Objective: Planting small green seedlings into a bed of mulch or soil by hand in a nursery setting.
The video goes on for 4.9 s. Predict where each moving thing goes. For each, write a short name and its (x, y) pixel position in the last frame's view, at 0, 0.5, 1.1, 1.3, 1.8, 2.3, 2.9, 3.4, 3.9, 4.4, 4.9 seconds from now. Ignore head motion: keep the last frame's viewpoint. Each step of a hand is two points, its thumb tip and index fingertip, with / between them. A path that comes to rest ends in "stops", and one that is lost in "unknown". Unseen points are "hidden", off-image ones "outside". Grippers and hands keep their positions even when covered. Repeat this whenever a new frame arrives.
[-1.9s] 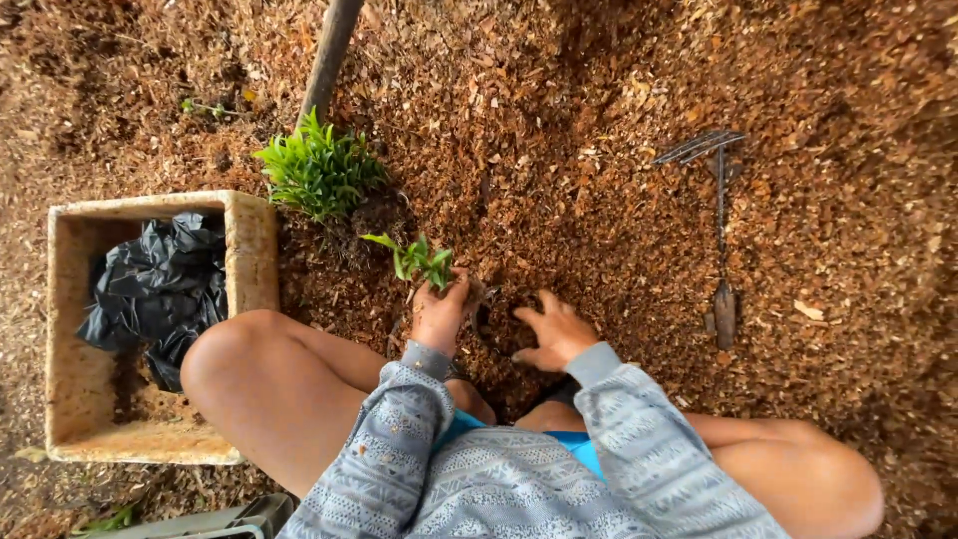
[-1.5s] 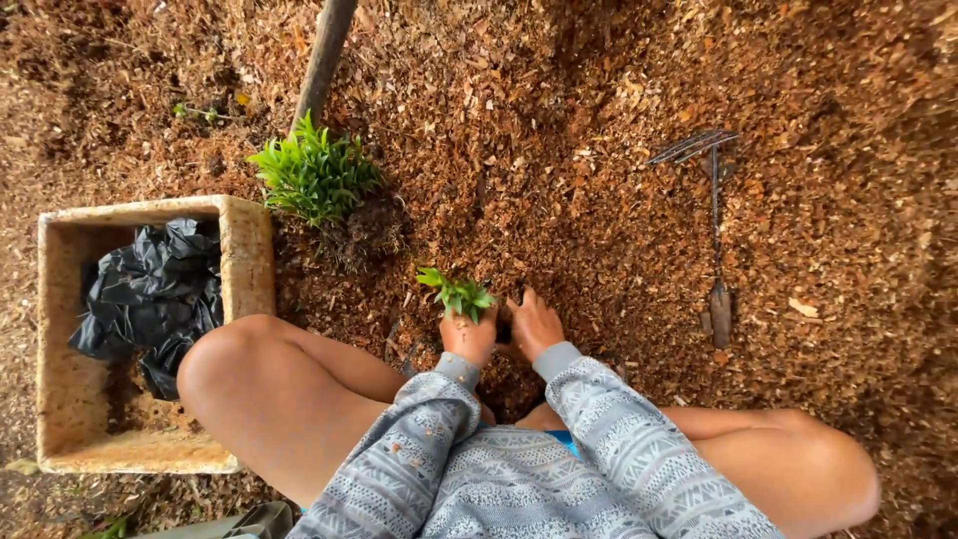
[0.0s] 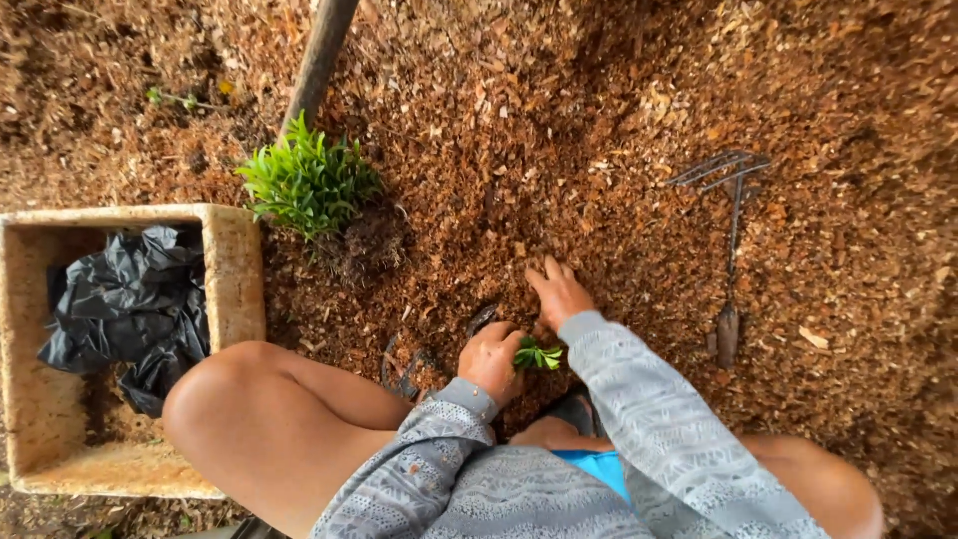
small black plastic planting bag: (488, 323) (512, 360) (504, 357) (505, 356) (512, 344) (512, 344) (512, 344) (512, 344) (512, 344) (514, 343) (517, 353)
left hand: (518, 360)/(523, 335) (499, 359)/(507, 336) (502, 319)/(498, 302) (505, 313)/(500, 314) (497, 275)/(489, 278) (495, 241)/(490, 239) (501, 198)/(496, 193) outside (493, 317)/(487, 300) (501, 326)/(508, 318) (493, 328)/(494, 319)
right hand: (541, 308)/(529, 278) (547, 358)/(530, 328) (559, 339)/(562, 316) (558, 348)/(556, 315) (563, 331)/(557, 311) (595, 308)/(585, 294) (626, 288)/(620, 266) (588, 294)/(585, 272) (529, 157)/(529, 102) (563, 329)/(553, 292) (575, 348)/(551, 304)

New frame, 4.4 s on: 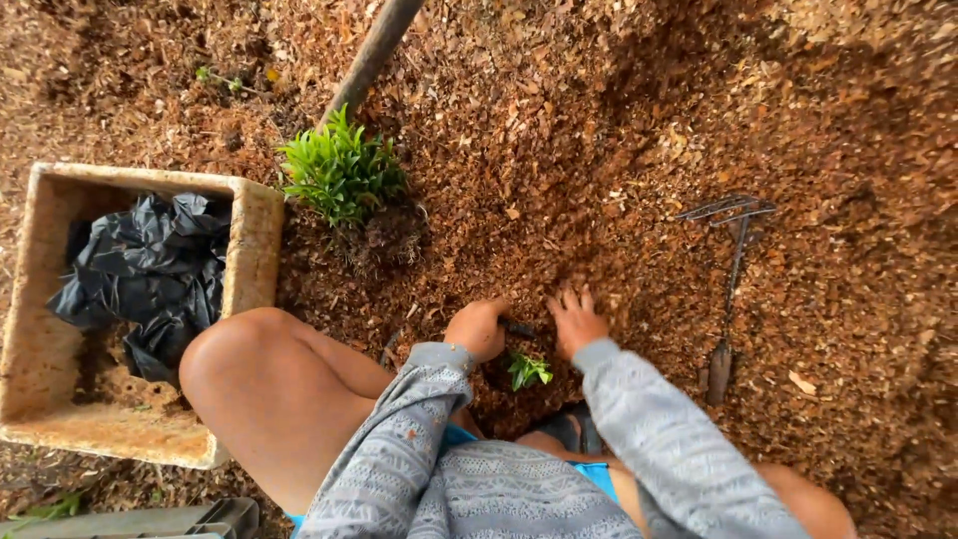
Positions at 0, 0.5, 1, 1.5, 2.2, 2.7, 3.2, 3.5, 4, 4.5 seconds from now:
small black plastic planting bag: (512, 344) (513, 356) (522, 354) (520, 346) (514, 350) (520, 350) (511, 365) (512, 358) (513, 351) (512, 347)
left hand: (501, 326)/(509, 320) (493, 329)/(494, 321) (506, 329)/(510, 323) (534, 346)/(498, 308) (502, 347)/(481, 333) (503, 330)/(504, 321) (521, 347)/(492, 314) (524, 355)/(498, 317) (510, 332)/(491, 319) (504, 331)/(505, 320)
right hand: (559, 340)/(553, 303) (570, 356)/(552, 311) (563, 371)/(529, 345) (551, 326)/(537, 289) (552, 332)/(563, 302) (548, 358)/(534, 322) (600, 282)/(617, 234) (572, 354)/(583, 323) (534, 352)/(528, 316) (549, 350)/(535, 311)

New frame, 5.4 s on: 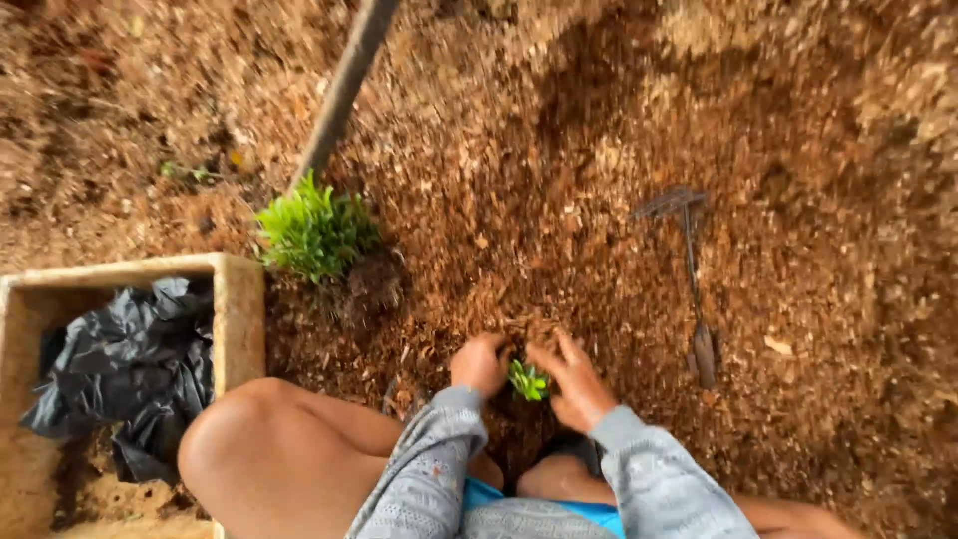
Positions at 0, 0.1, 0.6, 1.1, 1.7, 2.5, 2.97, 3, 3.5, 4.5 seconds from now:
left hand: (509, 351)/(507, 349) (507, 353)/(505, 354) (502, 361)/(504, 351) (514, 361)/(512, 360) (524, 391)/(497, 354) (505, 354)/(510, 343) unknown
right hand: (555, 395)/(532, 347) (554, 390)/(517, 350) (538, 340)/(542, 328) (559, 389)/(531, 365) (554, 404)/(546, 358) (556, 375)/(543, 339) unknown

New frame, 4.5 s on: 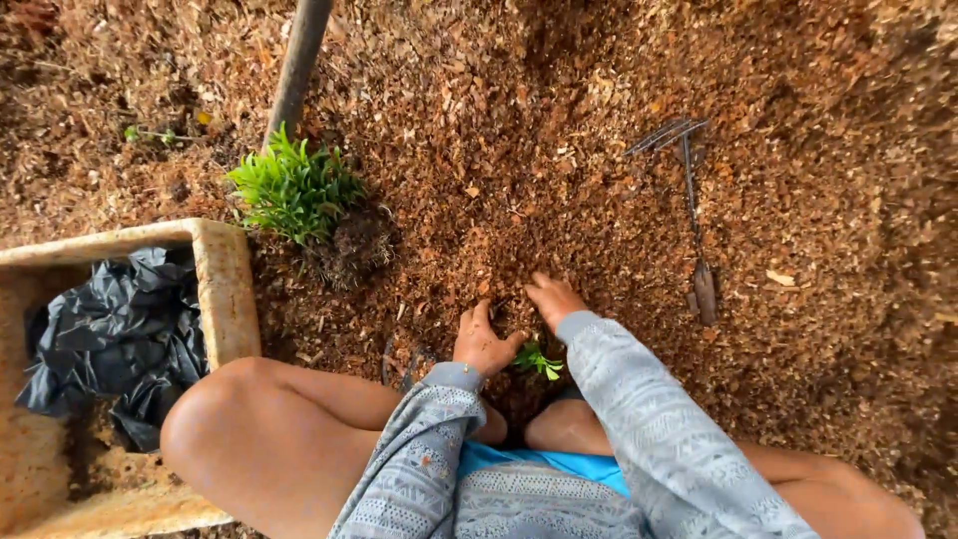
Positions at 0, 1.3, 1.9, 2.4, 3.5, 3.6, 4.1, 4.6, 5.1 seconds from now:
left hand: (518, 332)/(484, 302) (497, 316)/(494, 304) (501, 311)/(503, 305) (493, 315)/(492, 308) (518, 328)/(494, 302) (521, 335)/(491, 310) (519, 347)/(487, 300) (495, 324)/(480, 303) (503, 305)/(504, 310)
right hand: (524, 281)/(531, 269) (551, 301)/(511, 265) (562, 336)/(527, 319) (554, 360)/(552, 319) (547, 346)/(522, 304) (541, 337)/(526, 290) (560, 347)/(550, 309) (548, 302)/(512, 278) (568, 336)/(524, 316)

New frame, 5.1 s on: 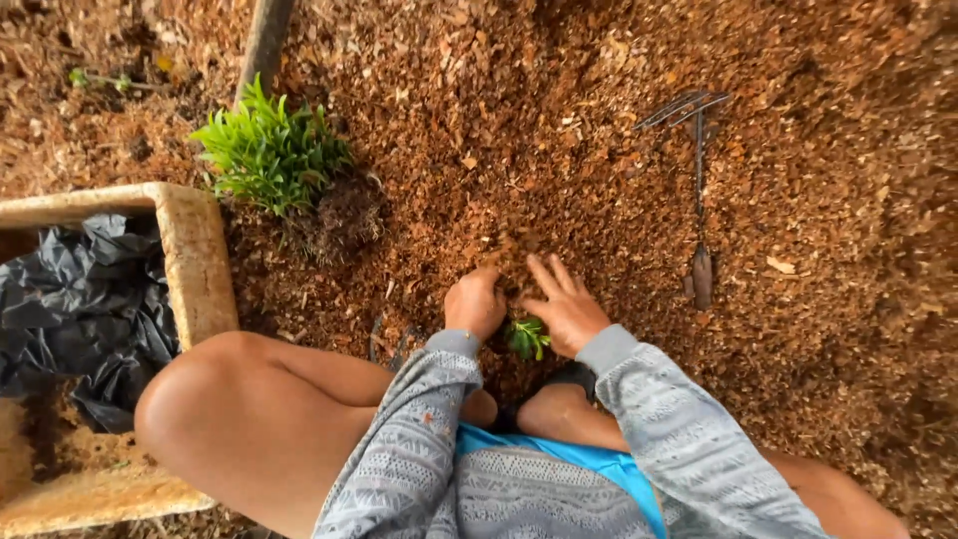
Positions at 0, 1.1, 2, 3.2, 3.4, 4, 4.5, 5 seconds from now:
left hand: (498, 288)/(499, 292) (489, 297)/(488, 284) (482, 294)/(483, 295) (519, 320)/(482, 280) (510, 290)/(479, 276) (506, 291)/(484, 281) (498, 299)/(491, 285) (481, 293)/(484, 287)
right hand: (566, 324)/(521, 300) (542, 277)/(495, 241) (554, 304)/(525, 269) (549, 298)/(537, 259) (537, 300)/(547, 276) (555, 303)/(543, 272) (529, 276)/(537, 254) (567, 299)/(536, 270)

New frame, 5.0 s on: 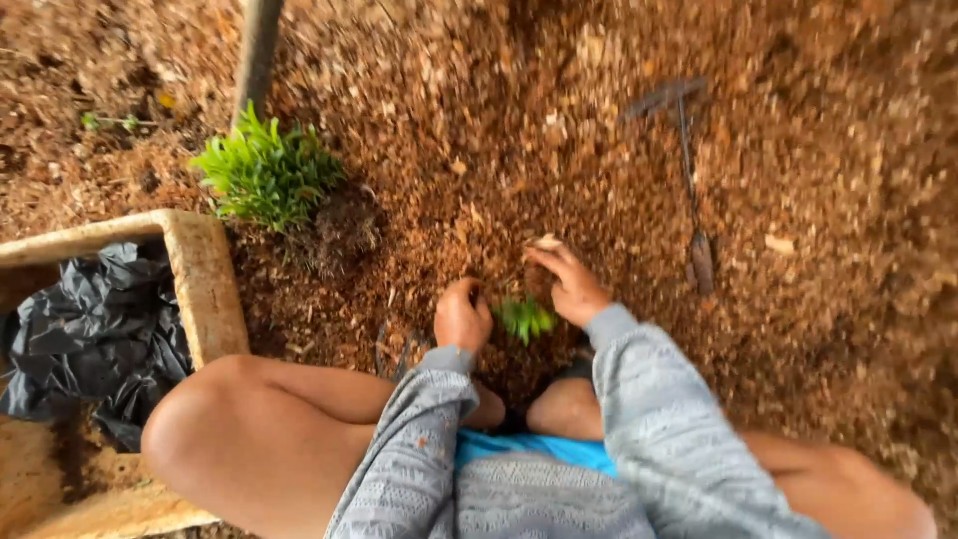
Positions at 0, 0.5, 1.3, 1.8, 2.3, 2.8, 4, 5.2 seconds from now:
small green seedling: (525, 317) (525, 317) (525, 317) (525, 317) (544, 348) (511, 319) stops
small black plastic planting bag: (504, 307) (509, 301) (510, 302) (516, 314) (510, 298) (493, 324) (494, 310) (508, 310)
small pale wood chip: (548, 243) (573, 211) (573, 211) (573, 211) (573, 211) (573, 211) (573, 211) hidden
left hand: (478, 286)/(481, 281) (491, 297)/(486, 283) (486, 293)/(485, 294) (495, 284)/(498, 279) (547, 316)/(536, 327) (491, 304)/(461, 296) (482, 298)/(479, 290) (489, 299)/(472, 281)
right hand: (564, 285)/(530, 259) (530, 265)/(518, 242) (555, 304)/(520, 275) (564, 316)/(521, 290) (533, 273)/(535, 260) (529, 299)/(526, 268) (598, 202)/(608, 160) (551, 334)/(540, 286)

